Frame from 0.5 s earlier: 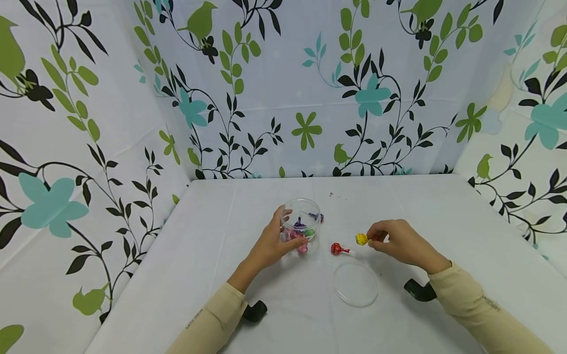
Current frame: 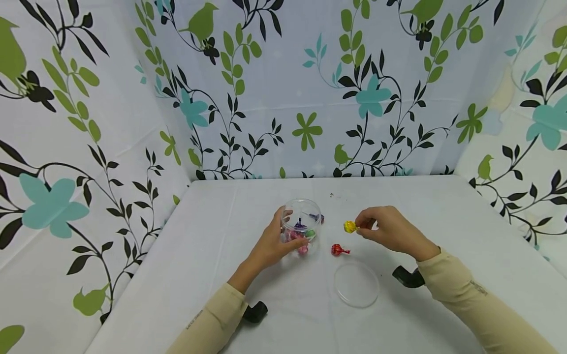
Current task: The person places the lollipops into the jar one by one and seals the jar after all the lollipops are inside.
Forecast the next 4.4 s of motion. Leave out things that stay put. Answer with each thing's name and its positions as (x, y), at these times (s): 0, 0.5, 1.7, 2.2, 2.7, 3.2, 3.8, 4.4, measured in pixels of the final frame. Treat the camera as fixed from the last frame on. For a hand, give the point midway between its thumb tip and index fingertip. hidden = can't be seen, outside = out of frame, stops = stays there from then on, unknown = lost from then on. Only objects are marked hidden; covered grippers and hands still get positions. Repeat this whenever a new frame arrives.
yellow lollipop: (350, 227) (329, 216) (303, 234) stops
right hand: (351, 231) (332, 220) (311, 205) (328, 213) (337, 229) (338, 242) (338, 249) (340, 250)

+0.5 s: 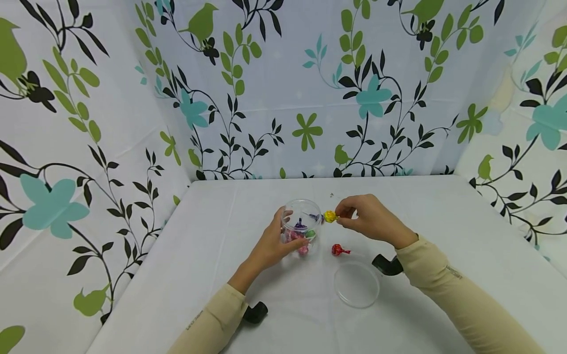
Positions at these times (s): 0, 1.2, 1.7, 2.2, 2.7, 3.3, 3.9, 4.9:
yellow lollipop: (330, 216) (304, 234) stops
red lollipop: (338, 250) (338, 250) (338, 250) (338, 250) (338, 250) (337, 250) (337, 250) (339, 238)
right hand: (332, 221) (311, 205) (328, 213) (337, 229) (338, 242) (339, 249) (340, 250) (341, 240)

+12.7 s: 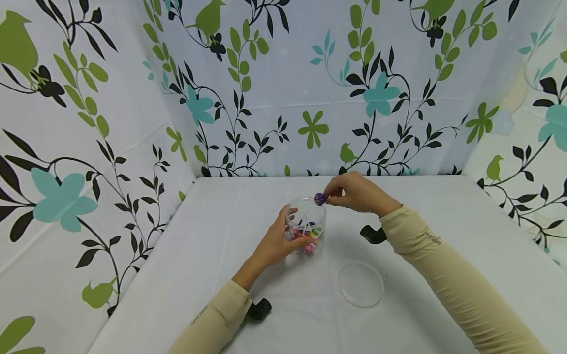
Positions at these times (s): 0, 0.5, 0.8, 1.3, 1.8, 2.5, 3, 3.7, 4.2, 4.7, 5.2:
purple lollipop: (320, 199) (307, 203) (302, 209) (304, 232) (304, 232) (304, 232) (304, 232) (304, 232) (304, 232) (304, 232) hidden
clear round jar lid: (361, 283) (361, 283) (361, 283) (361, 283) (361, 283) (361, 283) (361, 283) (361, 279) (356, 254) (342, 230) (322, 218)
right hand: (321, 201) (309, 205) (303, 210) (309, 206) (328, 212) (349, 260) (353, 281) (355, 276) (349, 252) (335, 230) (318, 220)

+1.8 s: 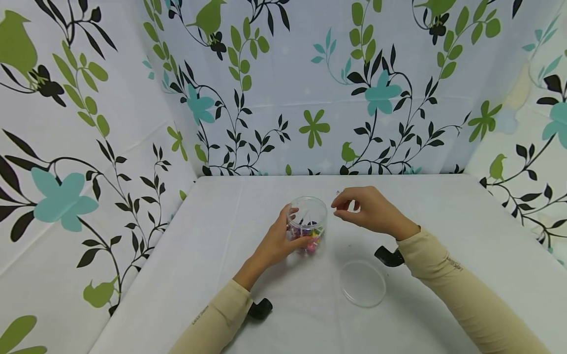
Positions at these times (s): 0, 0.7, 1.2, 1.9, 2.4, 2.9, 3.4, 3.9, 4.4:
clear round jar lid: (363, 283) (363, 283) (363, 283) (363, 279) (357, 254) (343, 230) (323, 217) (312, 211) (308, 211)
right hand: (329, 212) (350, 260) (354, 281) (357, 276) (351, 252) (336, 230) (319, 220) (308, 214) (302, 212)

